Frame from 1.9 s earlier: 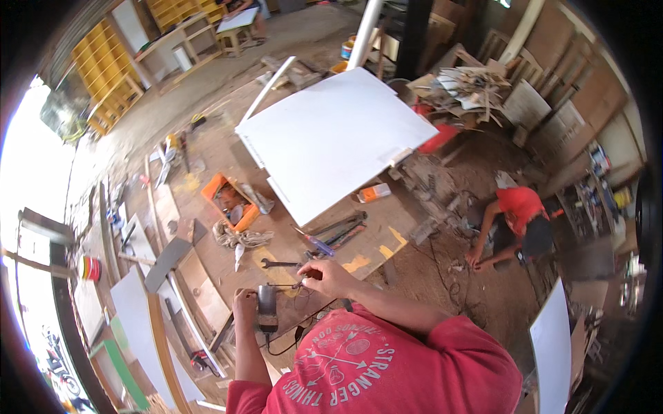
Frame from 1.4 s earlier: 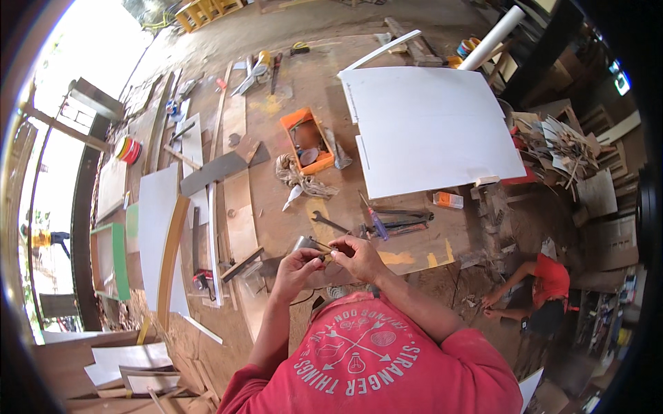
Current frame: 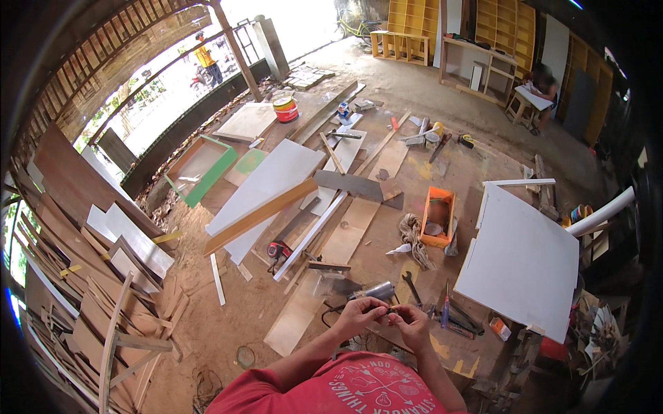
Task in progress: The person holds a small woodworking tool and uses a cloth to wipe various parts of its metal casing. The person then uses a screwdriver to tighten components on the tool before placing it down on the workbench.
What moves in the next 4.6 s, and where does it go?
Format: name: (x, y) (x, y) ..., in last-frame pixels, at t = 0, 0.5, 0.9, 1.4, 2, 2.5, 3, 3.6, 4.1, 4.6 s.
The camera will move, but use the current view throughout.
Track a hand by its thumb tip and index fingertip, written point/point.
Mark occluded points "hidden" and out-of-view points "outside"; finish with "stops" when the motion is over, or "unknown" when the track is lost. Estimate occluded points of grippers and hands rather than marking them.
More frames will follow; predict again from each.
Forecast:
silver and black trim router: (377, 293) (377, 293) (377, 295) (364, 299) (361, 303) stops
small router bit: (391, 310) (396, 313) (410, 313) (402, 287) (396, 290) stops
left hand: (383, 308)/(386, 308) (390, 309)/(389, 310) (382, 307)/(376, 291) (398, 301)/(381, 285) (396, 303)/(384, 286) (394, 303)/(384, 286) (393, 304)/(391, 284) stops
right hand: (390, 316)/(392, 310) (395, 317)/(398, 309) (412, 317)/(416, 311) (401, 290)/(404, 283) (394, 294)/(391, 286) (393, 292)/(390, 286) stops

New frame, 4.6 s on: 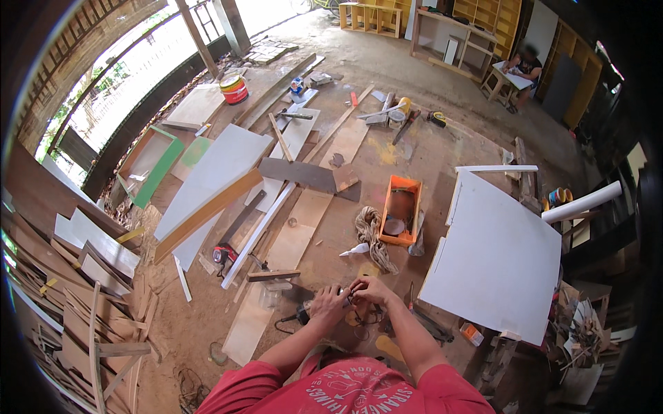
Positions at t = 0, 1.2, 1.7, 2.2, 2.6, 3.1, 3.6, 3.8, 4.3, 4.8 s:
small router bit: (352, 290) (371, 288) (368, 293) (362, 292) (354, 295) stops
right hand: (352, 291)/(349, 288) (364, 292)/(367, 289) (367, 297)/(369, 292) (363, 286)/(361, 286) (353, 289)/(353, 289) (349, 291)/(351, 296) (354, 290)/(353, 290) stops

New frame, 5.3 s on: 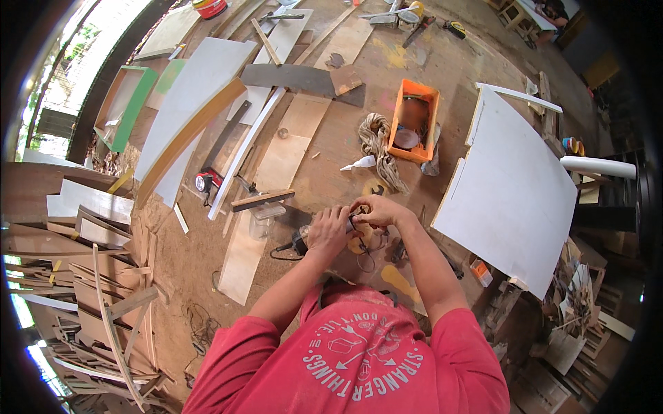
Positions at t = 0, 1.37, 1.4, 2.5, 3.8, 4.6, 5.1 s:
left hand: (357, 234)/(348, 209) (362, 233)/(348, 208) (362, 233)/(348, 208) (360, 233)/(346, 210) (361, 235)/(348, 209) (362, 232)/(345, 198) (343, 220)/(343, 199)
right hand: (353, 218)/(351, 211) (365, 217)/(356, 211) (364, 216)/(356, 211) (366, 219)/(358, 216) (361, 216)/(360, 212) (362, 219)/(356, 208) (362, 231)/(352, 203)

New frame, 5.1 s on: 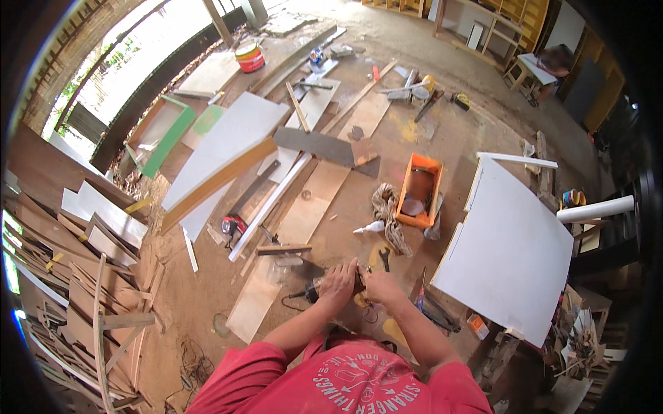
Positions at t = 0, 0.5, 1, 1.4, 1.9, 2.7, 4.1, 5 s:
left hand: (351, 276)/(353, 258) (349, 278)/(353, 259) (355, 278)/(356, 258) (356, 280)/(355, 258) (353, 281)/(353, 259) (353, 279)/(353, 260) (365, 288)/(354, 262) (361, 293)/(364, 280)
right hand: (368, 288)/(360, 262) (370, 282)/(361, 265) (364, 282)/(365, 269) (365, 283)/(367, 267) (364, 279)/(364, 271) (361, 278)/(362, 269) (366, 273)/(363, 271) (384, 277)/(392, 273)

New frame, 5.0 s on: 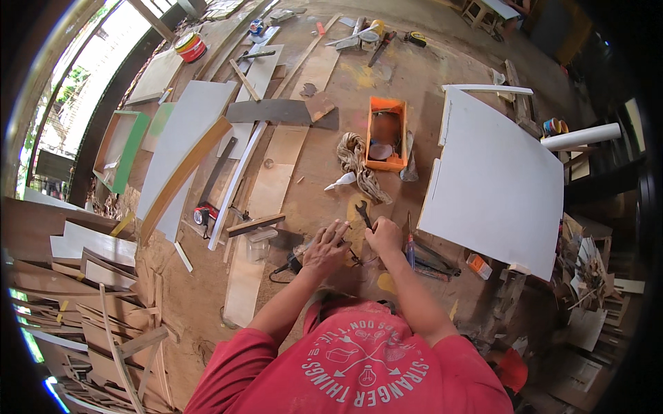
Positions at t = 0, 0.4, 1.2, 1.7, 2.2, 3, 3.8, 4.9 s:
black open-end wrench: (366, 216) (346, 230) (326, 209) (320, 195) (330, 197) (323, 196) (318, 188) (345, 218)
small wrench with cord: (354, 256) (354, 256) (394, 190) (360, 221) (358, 241) (336, 196) (341, 218) (360, 235)
left hand: (347, 253)/(347, 239) (344, 251)/(348, 242) (330, 220)/(316, 199) (327, 221)/(312, 200) (334, 225)/(323, 202) (350, 234)/(327, 203) (346, 230)/(326, 204) (354, 266)/(338, 210)
right hand: (368, 231)/(375, 226) (389, 236)/(383, 236) (388, 190)/(389, 187) (352, 223)/(358, 222) (352, 241)/(360, 242) (324, 192)/(340, 190) (329, 184)/(342, 165) (354, 238)/(356, 237)

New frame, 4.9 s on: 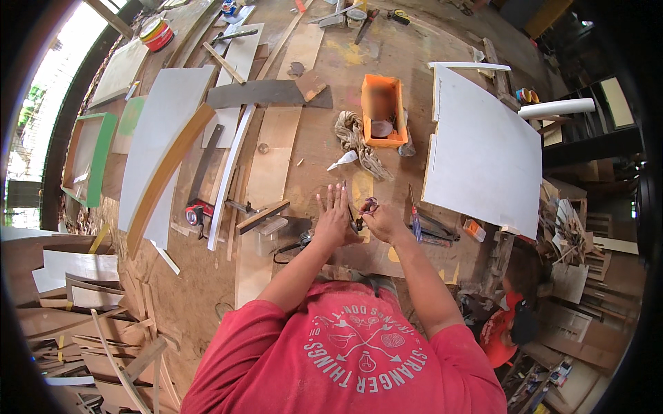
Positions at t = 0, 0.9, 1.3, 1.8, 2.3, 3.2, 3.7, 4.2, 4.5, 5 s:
black open-end wrench: (346, 195) (340, 183) (341, 177) (336, 180) (332, 182) (343, 185) hidden hidden hidden hidden
small wrench with cord: (366, 210) (356, 203) (354, 187) (352, 194) (354, 197) (356, 202) (371, 205) (366, 207) (365, 203) (360, 195)
left hand: (363, 242)/(341, 188) (368, 236)/(343, 188) (363, 221)/(342, 187) (358, 223)/(346, 193) (360, 228)/(349, 201) (369, 226)/(340, 189) (373, 241)/(342, 188) (369, 237)/(341, 188) (367, 225)/(342, 187) (361, 223)/(344, 189)
right hand: (363, 214)/(363, 213) (354, 204)/(360, 208) (347, 166)/(352, 165) (350, 170)/(347, 183) (346, 174)/(345, 187) (351, 194)/(359, 204) (362, 200)/(374, 209) (357, 206)/(367, 214) (357, 202)/(366, 210) (363, 167)/(368, 180)

